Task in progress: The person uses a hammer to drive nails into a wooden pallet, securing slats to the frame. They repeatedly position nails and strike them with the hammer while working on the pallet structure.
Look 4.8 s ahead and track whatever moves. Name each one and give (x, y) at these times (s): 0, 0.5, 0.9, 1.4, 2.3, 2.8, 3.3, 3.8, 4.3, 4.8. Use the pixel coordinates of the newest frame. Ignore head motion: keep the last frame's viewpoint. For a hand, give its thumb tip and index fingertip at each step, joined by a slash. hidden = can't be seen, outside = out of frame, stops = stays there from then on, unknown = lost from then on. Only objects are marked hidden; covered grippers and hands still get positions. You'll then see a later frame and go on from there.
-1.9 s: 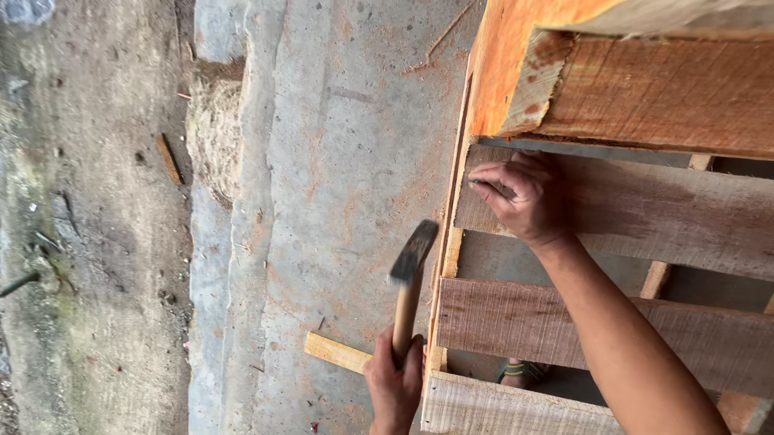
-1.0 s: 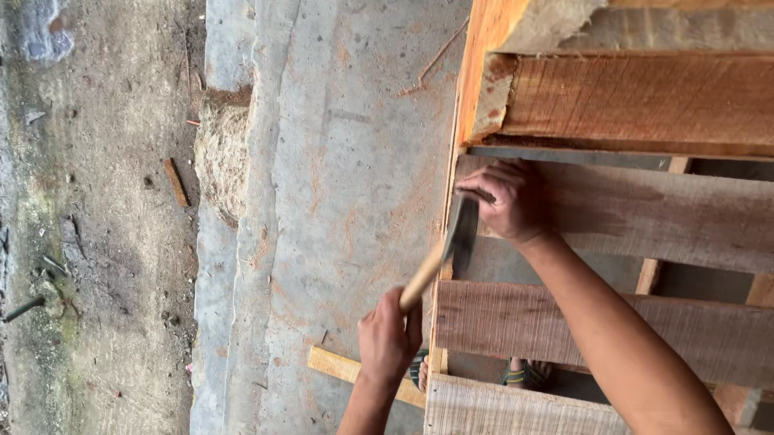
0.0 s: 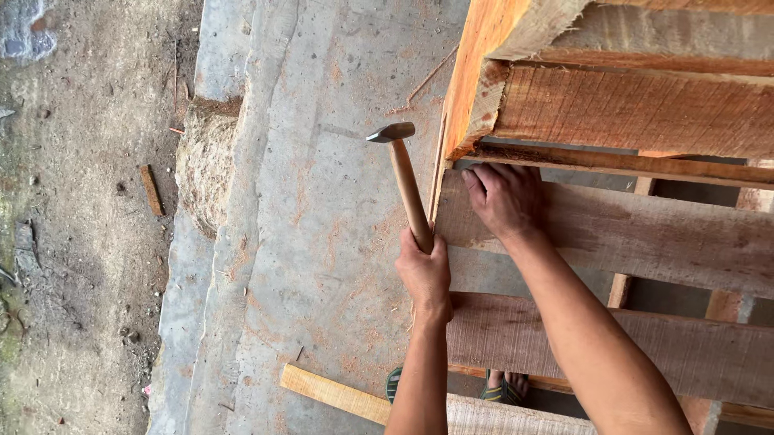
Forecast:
wooden-handled hammer: (411, 201) (413, 202) (411, 202) (410, 202) (422, 200) (419, 196) (403, 210) (382, 267) (399, 231) (402, 224)
left hand: (438, 234)/(424, 227) (434, 238)/(426, 236) (435, 238)/(426, 233) (435, 235)/(425, 235) (443, 238)/(433, 239) (441, 236)/(429, 236) (429, 245)/(423, 244) (379, 298)/(366, 287) (436, 262)/(421, 243) (438, 251)/(423, 238)
right hand: (464, 172)/(472, 174) (459, 181)/(467, 181) (462, 183)/(470, 179) (463, 183)/(471, 184) (468, 177)/(473, 179) (466, 175)/(474, 179) (467, 170)/(472, 164) (473, 172)/(471, 155) (475, 172)/(474, 146) (466, 173)/(464, 151)

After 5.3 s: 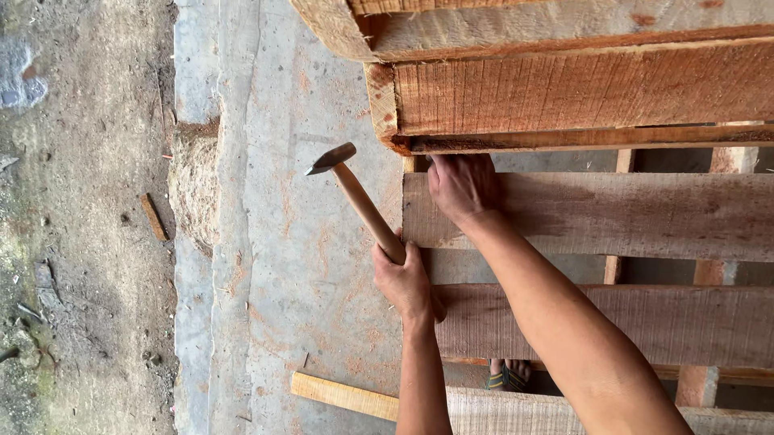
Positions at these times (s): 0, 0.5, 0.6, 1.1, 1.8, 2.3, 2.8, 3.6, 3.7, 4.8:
wooden-handled hammer: (369, 215) (372, 211) (372, 210) (369, 208) (331, 254) (367, 262) (359, 255) (360, 254) (331, 287) (349, 274)
left hand: (411, 242)/(397, 234) (411, 242)/(398, 235) (410, 240)/(396, 232) (408, 239)/(397, 233) (364, 284)/(360, 278) (353, 305)/(344, 298) (351, 301)/(342, 303) (353, 303)/(343, 307) (345, 312)/(341, 308) (354, 312)/(343, 316)
right hand: (432, 160)/(426, 140) (437, 164)/(430, 133) (439, 164)/(431, 134) (432, 162)/(429, 144) (435, 165)/(435, 159) (437, 164)/(442, 163) (436, 163)/(439, 159) (428, 175)/(439, 190) (430, 170)/(437, 171) (430, 162)/(442, 161)

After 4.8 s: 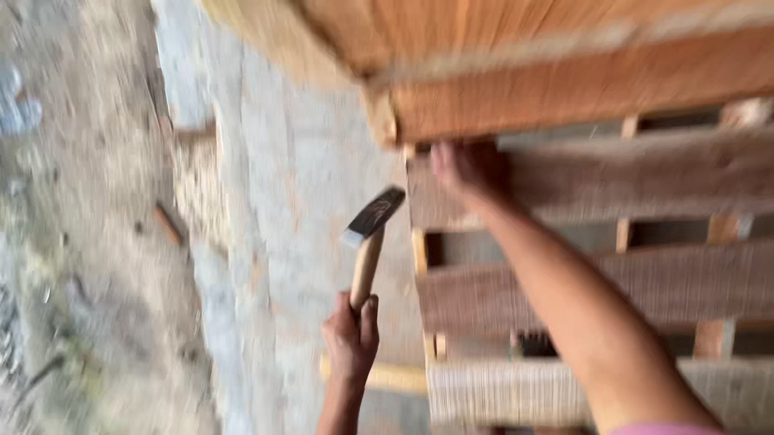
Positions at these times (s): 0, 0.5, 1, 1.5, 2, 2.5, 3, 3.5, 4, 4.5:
wooden-handled hammer: (366, 260) (338, 380) (394, 241) (381, 330) outside outside (538, 418) outside outside outside
pinkish-brown wooden slat: (623, 288) (623, 288) (623, 288) (623, 288) (623, 288) (623, 288) (623, 288) (623, 288) (706, 270) (754, 288)
left hand: (376, 296)/(366, 300) (382, 293)/(369, 288) (389, 287)/(379, 291) (389, 345)/(377, 342) outside outside outside/(520, 428) outside outside outside
right hand: (434, 140)/(446, 138) (440, 146)/(449, 156) (432, 135)/(444, 153) (431, 122)/(429, 113) (704, 385)/(701, 381) outside outside outside outside outside

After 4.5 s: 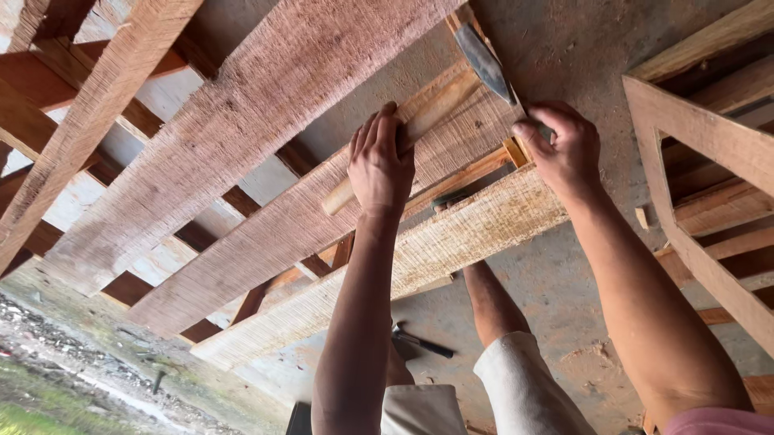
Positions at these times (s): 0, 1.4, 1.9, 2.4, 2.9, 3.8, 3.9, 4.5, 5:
wooden-handled hammer: (417, 121) (297, 32) (281, 52) (274, 40) (269, 38) (277, 10) (274, 7) (246, 15) outside
reddish-brown wooden slat with dark stain: (236, 130) (217, 134) (215, 135) (209, 130) (209, 122) (242, 95) (242, 93) (251, 95) (241, 98)
pinkish-brown wooden slat: (317, 215) (333, 190) stops
left hand: (399, 126)/(397, 120) (308, 49)/(274, 40) (295, 63)/(259, 39) (289, 60)/(257, 28) (287, 66)/(251, 17) (293, 39)/(264, 5) (291, 38)/(268, 13) (266, 47)/(243, 30) (274, 17)/outside
right hand: (516, 123)/(526, 112) outside outside outside outside outside outside (398, 35)/outside (380, 47)/outside

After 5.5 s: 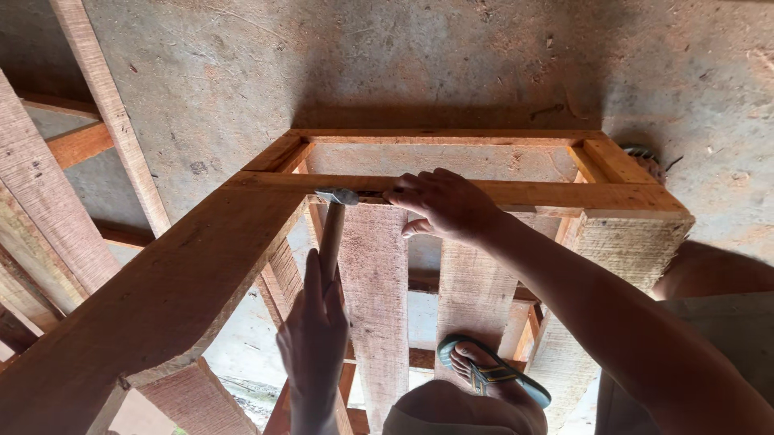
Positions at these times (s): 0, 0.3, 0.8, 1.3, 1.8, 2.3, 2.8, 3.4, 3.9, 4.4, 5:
wooden-handled hammer: (330, 248) (326, 241) (320, 278) (353, 288) (356, 288) (365, 265) (368, 248) (368, 235) (367, 234) (371, 228) (483, 301)
reddish-brown wooden slat with dark stain: (377, 314) (375, 310) (377, 311) (378, 309) (378, 310) (376, 312) (370, 330) (371, 339) (371, 344) (376, 346) (386, 336)
small bunch of steel nails: hidden hidden hidden hidden hidden hidden hidden (487, 127) (440, 151) (432, 153) hidden
left hand: (335, 287)/(314, 256) (330, 279)/(304, 245) (353, 281)/(335, 278) (378, 283)/(343, 283) (378, 281)/(342, 283) (381, 259)/(359, 267) (379, 248)/(358, 253) (379, 236)/(362, 248) (377, 233)/(363, 246) (378, 225)/(370, 240) (500, 308)/(491, 326)
right hand: (405, 236)/(389, 197) (406, 238)/(391, 196) (403, 247)/(385, 201) (408, 255)/(394, 209) (415, 254)/(402, 212) (429, 242)/(406, 198) (432, 222)/(420, 185) (490, 129)/(473, 120) (428, 154)/(429, 148) (407, 166)/(411, 161) (430, 161)/(396, 159)

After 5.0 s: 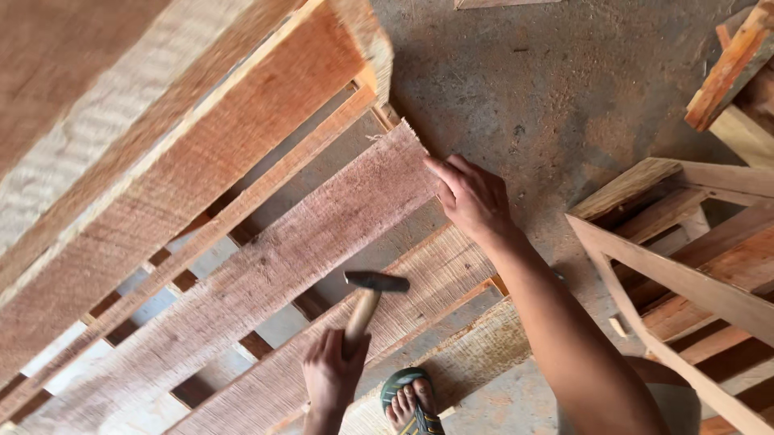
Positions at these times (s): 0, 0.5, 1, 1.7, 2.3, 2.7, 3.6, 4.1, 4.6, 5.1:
wooden-handled hammer: (359, 321) (377, 318) (376, 316) (364, 289) (346, 269) (344, 268) (345, 264) (355, 257) (345, 249) (344, 248)
reddish-brown wooden slat with dark stain: (254, 285) (282, 260) (302, 243) (249, 281) (261, 266) (271, 257) (279, 251) (280, 249) (271, 266) (269, 260)
left hand: (369, 336)/(348, 347) (383, 338)/(369, 342) (377, 339)/(365, 336) (366, 294)/(363, 278) (352, 262)/(353, 247) (348, 262)/(346, 248) (347, 257)/(349, 242) (353, 256)/(347, 246) (350, 245)/(333, 228) (357, 247)/(335, 234)

